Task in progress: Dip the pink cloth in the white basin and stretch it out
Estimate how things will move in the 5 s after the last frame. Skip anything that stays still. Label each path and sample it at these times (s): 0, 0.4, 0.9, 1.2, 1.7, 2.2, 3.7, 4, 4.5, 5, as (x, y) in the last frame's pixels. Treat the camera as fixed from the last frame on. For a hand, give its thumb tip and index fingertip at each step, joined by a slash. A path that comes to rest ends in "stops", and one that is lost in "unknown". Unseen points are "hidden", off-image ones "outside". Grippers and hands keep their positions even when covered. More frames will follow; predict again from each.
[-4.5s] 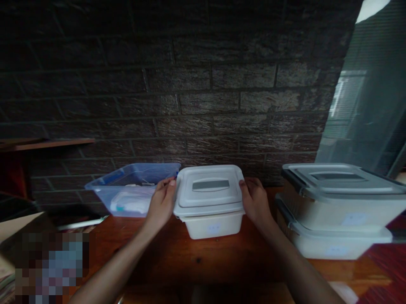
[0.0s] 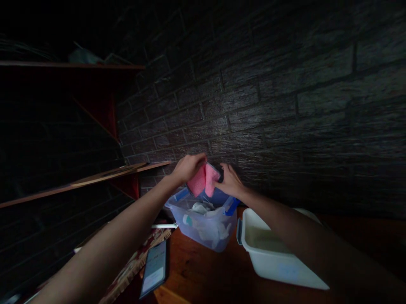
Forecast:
pink cloth with grey trim: (204, 179) (250, 189) (279, 206) (272, 195) (280, 204) (275, 187) (278, 183) (272, 182) (270, 180) (276, 186)
left hand: (205, 163)/(205, 163) (243, 170)/(238, 169) (264, 185)/(259, 192) (261, 185)/(256, 189) (246, 163)/(247, 162) (241, 165)/(245, 167) (235, 162)/(237, 165) (231, 161)/(232, 162) stops
right hand: (213, 181)/(219, 166) (258, 172)/(254, 173) (288, 184)/(279, 184) (291, 171)/(294, 178) (304, 155)/(300, 157) (310, 152)/(314, 146) (322, 150)/(327, 143) (319, 151)/(323, 144) (317, 150)/(318, 144) (321, 149)/(324, 144)

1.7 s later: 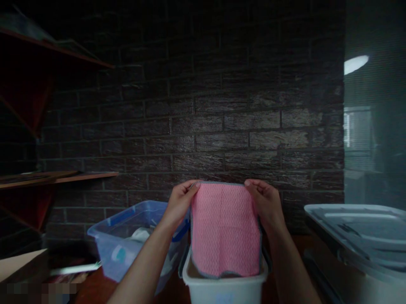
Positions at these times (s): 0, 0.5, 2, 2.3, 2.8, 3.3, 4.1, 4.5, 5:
pink cloth with grey trim: (225, 228) (224, 210) (226, 206) (222, 205) (219, 203) (223, 209) (215, 205) (222, 208) (243, 238)
left hand: (201, 185)/(204, 185) (197, 187)/(201, 189) (191, 184)/(193, 187) (187, 182)/(189, 183) (184, 181)/(186, 181) (186, 182)/(186, 183) (182, 180)/(183, 181) (189, 183)/(189, 185) (214, 195)/(218, 205)
right hand: (246, 182)/(245, 183) (252, 180)/(256, 175) (258, 180)/(262, 175) (256, 180)/(260, 176) (254, 179)/(256, 175) (257, 179)/(260, 175) (251, 182)/(249, 178) (248, 184)/(248, 178) (229, 195)/(230, 190)

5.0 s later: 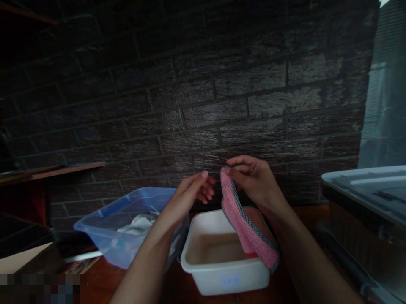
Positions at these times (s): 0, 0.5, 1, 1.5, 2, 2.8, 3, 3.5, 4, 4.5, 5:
pink cloth with grey trim: (246, 221) (218, 218) (209, 215) (216, 193) (222, 189) (214, 190) (211, 189) (215, 186) (217, 187) (213, 188) (216, 188)
left hand: (206, 174)/(213, 185) (208, 177)/(208, 188) (185, 167)/(188, 176) (177, 164)/(179, 164) (176, 164)/(179, 167) (166, 161)/(171, 167) stops
right hand: (225, 172)/(226, 166) (223, 176)/(221, 165) (217, 197)/(222, 203) (249, 154)/(245, 157) (261, 149)/(256, 153) (258, 151)/(256, 162) (257, 151)/(255, 162) (259, 149)/(256, 159) (259, 149)/(258, 161) (257, 150)/(256, 162) (257, 150)/(255, 161)

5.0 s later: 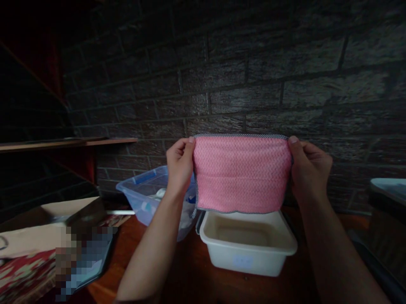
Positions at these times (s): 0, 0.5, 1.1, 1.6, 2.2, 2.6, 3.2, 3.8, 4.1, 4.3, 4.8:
pink cloth with grey trim: (240, 173) (244, 177) (241, 174) (261, 197) (255, 194) (254, 186) (239, 184) (233, 176) (235, 158) (239, 175) (227, 163)
left hand: (194, 139)/(198, 147) (198, 143)/(198, 153) (196, 141)/(199, 148) (225, 161)/(225, 153) (236, 174)/(233, 179) (229, 163)/(229, 167) (223, 169)/(226, 158) (209, 148)/(214, 153) (192, 147)/(191, 138) (205, 154)/(204, 146) (197, 149)/(195, 140)
right hand: (293, 139)/(286, 152) (296, 140)/(291, 152) (292, 139)/(286, 153) (274, 145)/(270, 155) (274, 145)/(273, 157) (289, 141)/(288, 157) (274, 149)/(273, 158) (279, 150)/(273, 144) (302, 142)/(300, 134) (284, 146)/(288, 131) (275, 156)/(271, 147)

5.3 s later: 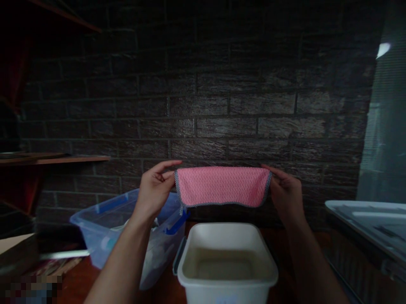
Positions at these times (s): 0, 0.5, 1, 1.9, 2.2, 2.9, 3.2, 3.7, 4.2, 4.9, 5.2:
pink cloth with grey trim: (223, 186) (226, 195) (222, 185) (230, 188) (230, 190) (224, 218) (219, 233) (224, 237) (200, 219) (201, 190) (205, 187)
left hand: (185, 173)/(182, 162) (184, 177)/(191, 175) (189, 173)/(186, 163) (193, 171)/(190, 176) (197, 172)/(194, 179) (217, 191)/(220, 190) (218, 197)/(221, 193) (217, 198)/(220, 193) (186, 172)/(187, 170) (157, 163)/(158, 165) (160, 163)/(160, 165)
right hand: (264, 175)/(263, 166) (268, 178)/(261, 173) (257, 175)/(263, 165) (273, 171)/(269, 180) (269, 173)/(270, 187) (238, 189)/(239, 176) (221, 203)/(228, 215) (219, 201)/(219, 211) (212, 227)/(217, 232) (246, 181)/(243, 180) (257, 174)/(251, 175)

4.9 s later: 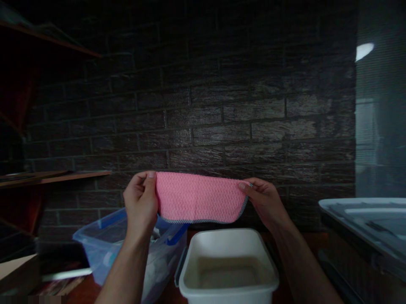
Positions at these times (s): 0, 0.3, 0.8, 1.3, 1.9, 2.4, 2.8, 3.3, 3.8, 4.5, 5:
pink cloth with grey trim: (199, 198) (202, 195) (222, 196) (229, 204) (231, 197) (232, 195) (225, 190) (224, 194) (230, 210) (216, 232) (232, 231)
left hand: (155, 175)/(157, 176) (158, 175)/(158, 176) (185, 179)/(185, 183) (194, 183)/(194, 191) (197, 185)/(196, 197) (194, 184)/(197, 190) (186, 181)/(189, 187) (191, 181)/(194, 187) (205, 191)/(201, 195) (212, 201)/(215, 204) (210, 191)/(202, 190)
right hand: (240, 186)/(239, 186) (250, 179)/(246, 180) (264, 174)/(261, 180) (253, 184)/(255, 191) (265, 177)/(267, 190) (265, 179)/(266, 188) (263, 175)/(261, 187) (257, 180)/(257, 188) (243, 179)/(242, 192) (218, 204)/(212, 199) (218, 202)/(225, 210)

